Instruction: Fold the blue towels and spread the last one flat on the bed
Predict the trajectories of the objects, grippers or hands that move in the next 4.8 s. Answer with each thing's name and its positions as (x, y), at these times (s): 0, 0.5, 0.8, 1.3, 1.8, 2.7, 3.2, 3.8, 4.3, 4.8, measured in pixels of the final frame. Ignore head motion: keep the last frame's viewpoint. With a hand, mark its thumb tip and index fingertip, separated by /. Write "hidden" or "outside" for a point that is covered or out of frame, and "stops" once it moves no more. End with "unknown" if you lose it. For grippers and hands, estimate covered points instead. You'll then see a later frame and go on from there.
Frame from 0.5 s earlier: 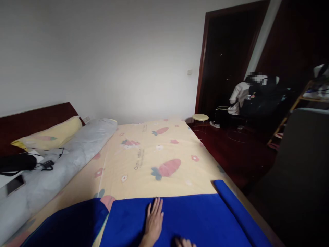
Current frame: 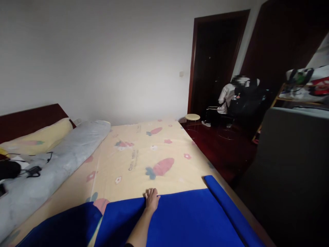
plain blue towel: (170, 221) (167, 217) (157, 209) (147, 187) (147, 192) (155, 183) (157, 167) (164, 218) (163, 215) (163, 215)
left hand: (158, 196)/(158, 194) (155, 187)/(153, 189) (137, 171)/(136, 175) (87, 188)/(94, 181) (83, 198)/(89, 187) (118, 172)/(114, 174) (117, 187)/(120, 187) outside outside outside

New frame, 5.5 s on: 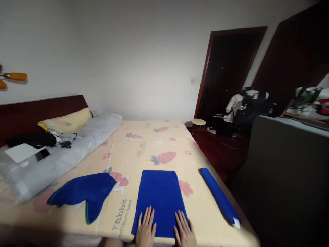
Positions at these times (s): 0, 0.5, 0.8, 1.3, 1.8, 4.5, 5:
left hand: (152, 223)/(155, 209) (158, 217)/(162, 204) unknown
right hand: (175, 228)/(177, 214) (165, 217)/(162, 205) unknown

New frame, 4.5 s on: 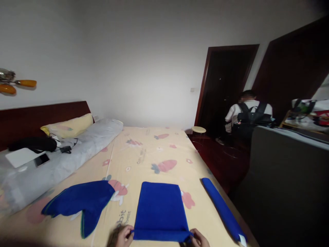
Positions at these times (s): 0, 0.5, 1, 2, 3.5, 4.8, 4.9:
plain blue towel: (161, 211) (162, 213) (162, 213) (161, 213) (162, 215) (161, 223) (162, 222)
left hand: (135, 228)/(135, 228) (134, 225)/(138, 224) (135, 228)/(140, 223) (129, 243)/(140, 231) (151, 244)/(157, 229) (133, 228)/(137, 219) (139, 231)/(145, 221)

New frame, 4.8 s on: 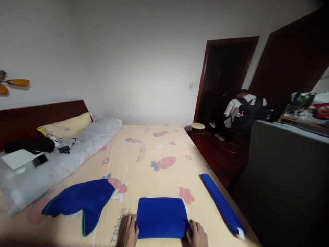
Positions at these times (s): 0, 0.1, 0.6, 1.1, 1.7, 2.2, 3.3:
left hand: (133, 225)/(138, 216) (140, 227)/(146, 218) (140, 240)/(147, 223) (135, 236)/(143, 225) (135, 221)/(138, 215) (148, 240)/(152, 223) (136, 218)/(141, 209)
right hand: (189, 228)/(187, 221) (184, 230)/(181, 220) (184, 239)/(177, 224) (187, 234)/(183, 225) (187, 223)/(185, 215) (173, 236)/(168, 224) (181, 209)/(179, 209)

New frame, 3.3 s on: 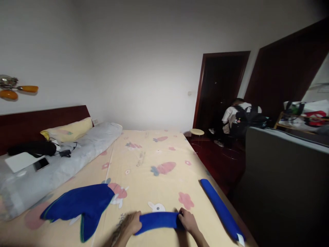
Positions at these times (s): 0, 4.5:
plain blue towel: (159, 221) (193, 191)
left hand: (135, 224)/(141, 215) outside/(160, 231)
right hand: (181, 215)/(179, 215) (196, 174)/(191, 169)

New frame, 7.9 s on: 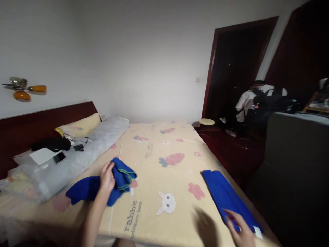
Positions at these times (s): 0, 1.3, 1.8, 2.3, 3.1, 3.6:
blue towel with green trim: (120, 178) (180, 216) (180, 216) (174, 195) (169, 186) (165, 166)
left hand: (114, 161)/(112, 161) (168, 204)/(166, 205) unknown
right hand: (227, 219)/(224, 214) (186, 212)/(184, 209) (219, 202)/(216, 200) (230, 183)/(226, 179) (215, 164)/(215, 162) (205, 142)/(207, 143)

